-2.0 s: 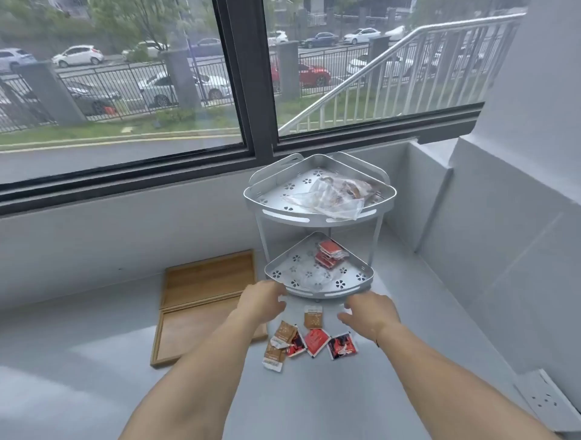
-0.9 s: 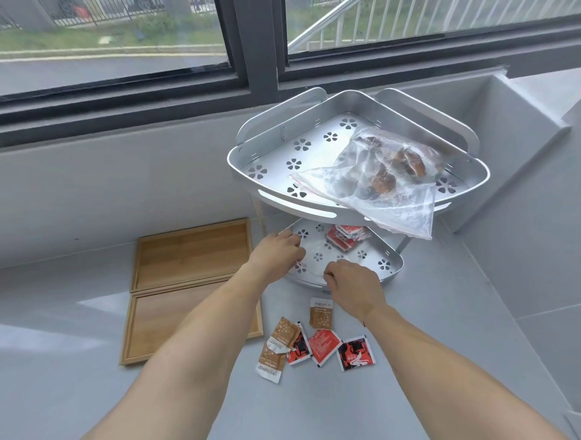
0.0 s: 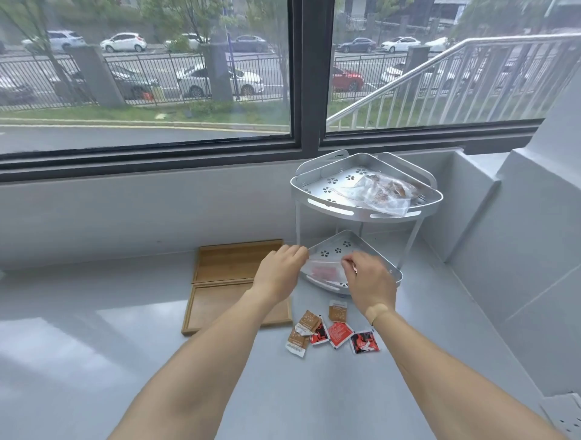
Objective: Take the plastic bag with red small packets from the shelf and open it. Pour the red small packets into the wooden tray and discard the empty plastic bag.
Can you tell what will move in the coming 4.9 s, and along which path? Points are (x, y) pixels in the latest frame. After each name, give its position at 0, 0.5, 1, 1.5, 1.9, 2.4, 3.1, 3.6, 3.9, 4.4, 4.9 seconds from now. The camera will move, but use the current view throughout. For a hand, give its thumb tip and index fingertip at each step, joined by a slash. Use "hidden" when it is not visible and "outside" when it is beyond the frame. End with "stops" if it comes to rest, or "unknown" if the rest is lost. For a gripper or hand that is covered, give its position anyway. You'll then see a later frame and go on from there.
clear zip bag for red packets: (324, 271) (243, 369) (182, 429) (173, 430) (172, 419) (178, 427) (181, 410) (166, 401) (169, 385) (184, 326) (201, 294)
pile of red packets: (324, 272) (245, 379) (203, 422) hidden hidden hidden (204, 410) (190, 417) (197, 402) (203, 342) (194, 311)
left hand: (292, 262)/(303, 258) (215, 332)/(221, 331) (179, 391)/(183, 387) (188, 402)/(189, 427) (183, 414)/(187, 429) (196, 407)/(185, 425) (159, 406)/(146, 418) (178, 378)/(172, 393) (175, 361)/(171, 379) (192, 344)/(208, 342) (174, 313)/(181, 313)
right hand: (347, 259)/(345, 263) (273, 336)/(270, 337) (199, 418)/(208, 409) (198, 422)/(199, 422) outside/(193, 423) (192, 422)/(201, 422) (242, 375)/(255, 380) (184, 389)/(203, 374) (188, 375)/(195, 381) (181, 302)/(184, 305) (236, 278)/(238, 278)

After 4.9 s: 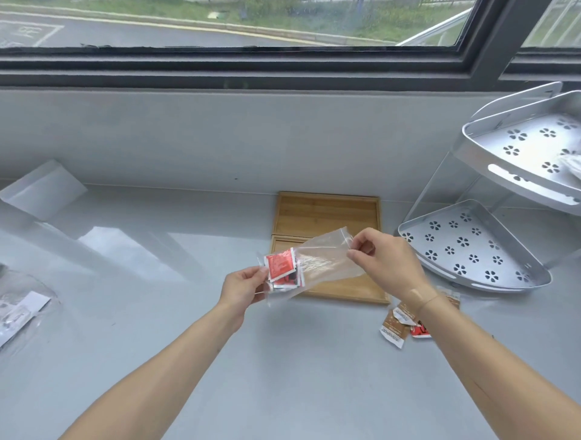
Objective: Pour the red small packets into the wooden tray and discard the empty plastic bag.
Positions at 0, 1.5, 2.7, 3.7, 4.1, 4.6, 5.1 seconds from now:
clear zip bag for red packets: (309, 264) (295, 235) (288, 236) outside outside outside outside
pile of red packets: (283, 269) (317, 259) stops
left hand: (266, 270)/(273, 272) (267, 202)/(277, 206) (251, 204)/(259, 204) (562, 361)/(573, 362) outside outside outside
right hand: (349, 251)/(353, 251) (326, 258)/(329, 262) (316, 268)/(319, 271) outside outside outside outside

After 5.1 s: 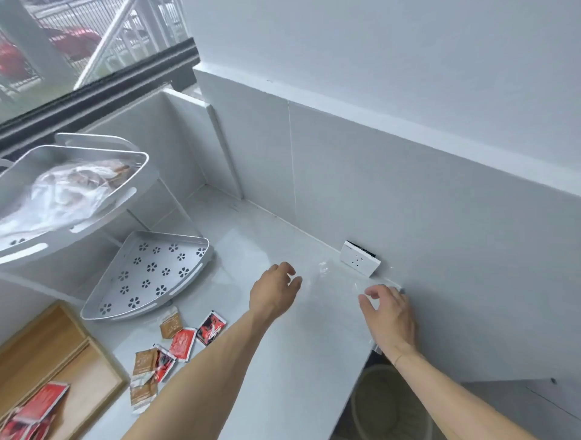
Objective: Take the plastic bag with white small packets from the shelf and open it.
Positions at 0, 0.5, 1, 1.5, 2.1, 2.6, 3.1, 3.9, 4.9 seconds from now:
clear zip bag for white packets: (68, 193) (68, 193) (68, 193) (68, 193) outside outside outside outside outside
pile of white and brown packets: (80, 182) (80, 182) (80, 182) (62, 190) outside outside outside outside outside
left hand: (296, 275)/(291, 272) (159, 294)/(154, 282) outside outside outside outside outside outside outside
right hand: (364, 295)/(366, 292) (193, 262)/(201, 251) (62, 250)/(49, 210) (57, 195)/(68, 200) outside outside outside outside outside

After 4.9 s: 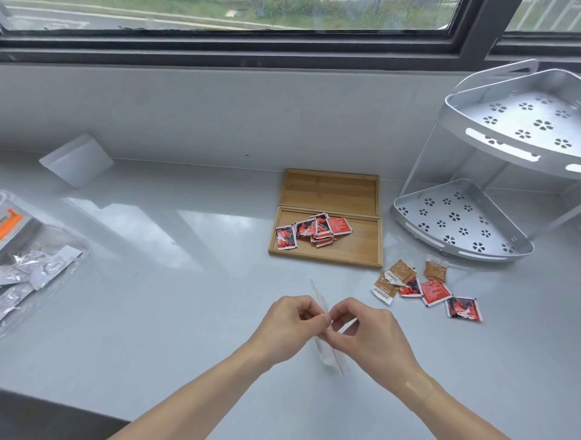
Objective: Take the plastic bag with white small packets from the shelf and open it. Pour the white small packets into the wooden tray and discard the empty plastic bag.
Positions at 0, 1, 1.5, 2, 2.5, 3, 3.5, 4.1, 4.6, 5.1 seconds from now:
clear zip bag for white packets: (329, 337) (326, 343) (327, 321) (328, 314) (322, 320) (313, 267) (311, 205) (317, 175) (316, 164) (312, 152)
pile of white and brown packets: (327, 354) (325, 357) (323, 328) (321, 320) (323, 332) (311, 285) (289, 212) (297, 181) (316, 183) (322, 185)
left hand: (330, 315)/(326, 326) (326, 323)/(322, 333) (298, 313)/(291, 319) (303, 303)/(295, 311) (300, 295)/(300, 306) (302, 295)/(314, 291) (271, 212)/(277, 215) (283, 160)/(284, 170) (298, 132)/(302, 141) (299, 110)/(302, 121)
right hand: (317, 329)/(331, 322) (332, 330)/(342, 342) (368, 309)/(381, 317) (365, 292)/(375, 296) (325, 305)/(326, 309) (331, 244)/(329, 243) (353, 188)/(354, 189) (349, 183)/(349, 186) (341, 187)/(343, 189) (335, 178)/(334, 181)

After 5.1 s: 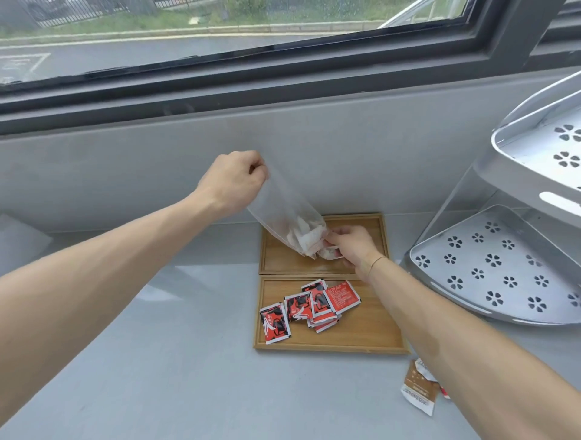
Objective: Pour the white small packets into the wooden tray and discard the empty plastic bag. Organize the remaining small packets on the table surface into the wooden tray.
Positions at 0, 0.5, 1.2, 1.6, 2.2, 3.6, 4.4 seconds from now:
clear zip bag for white packets: (288, 213) (276, 208) (319, 299) (461, 408) outside outside hidden
left hand: (258, 164)/(266, 175) (239, 161)/(247, 173) (253, 291)/(260, 294) (362, 358)/(376, 359) outside outside (461, 415)/(452, 395)
right hand: (326, 232)/(325, 235) (321, 226)/(320, 230) (374, 285)/(385, 280) (540, 423)/(533, 395) outside outside outside/(571, 418)

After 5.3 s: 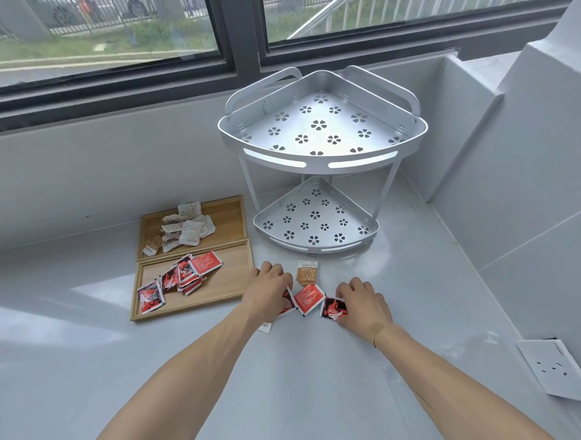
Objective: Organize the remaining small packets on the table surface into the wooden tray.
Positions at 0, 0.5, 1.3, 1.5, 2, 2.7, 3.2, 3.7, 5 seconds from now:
red and black packet: (334, 308) (349, 309) (347, 312) (342, 321) (283, 317) (223, 282) stops
pair of red packets: (300, 300) (307, 302) (314, 308) (303, 314) (228, 323) (182, 288) (182, 294) (175, 294) (175, 294)
pair of brown and white packets: (265, 326) (265, 326) (265, 326) (265, 326) (265, 326) (265, 326) (265, 326) (265, 326) (278, 315)
left hand: (288, 295)/(289, 281) (299, 296)/(299, 283) (303, 312)/(304, 298) (295, 322)/(298, 308) (215, 333)/(220, 319) (167, 291)/(179, 278) (172, 293)/(169, 273) (209, 311)/(206, 302) (277, 317)/(271, 310)
right hand: (343, 311)/(341, 296) (358, 313)/(356, 310) (362, 317)/(354, 307) (356, 327)/(345, 320) (285, 322)/(278, 313) (221, 277)/(214, 277) (216, 281)/(216, 272) (266, 301)/(275, 295) (310, 279)/(311, 273)

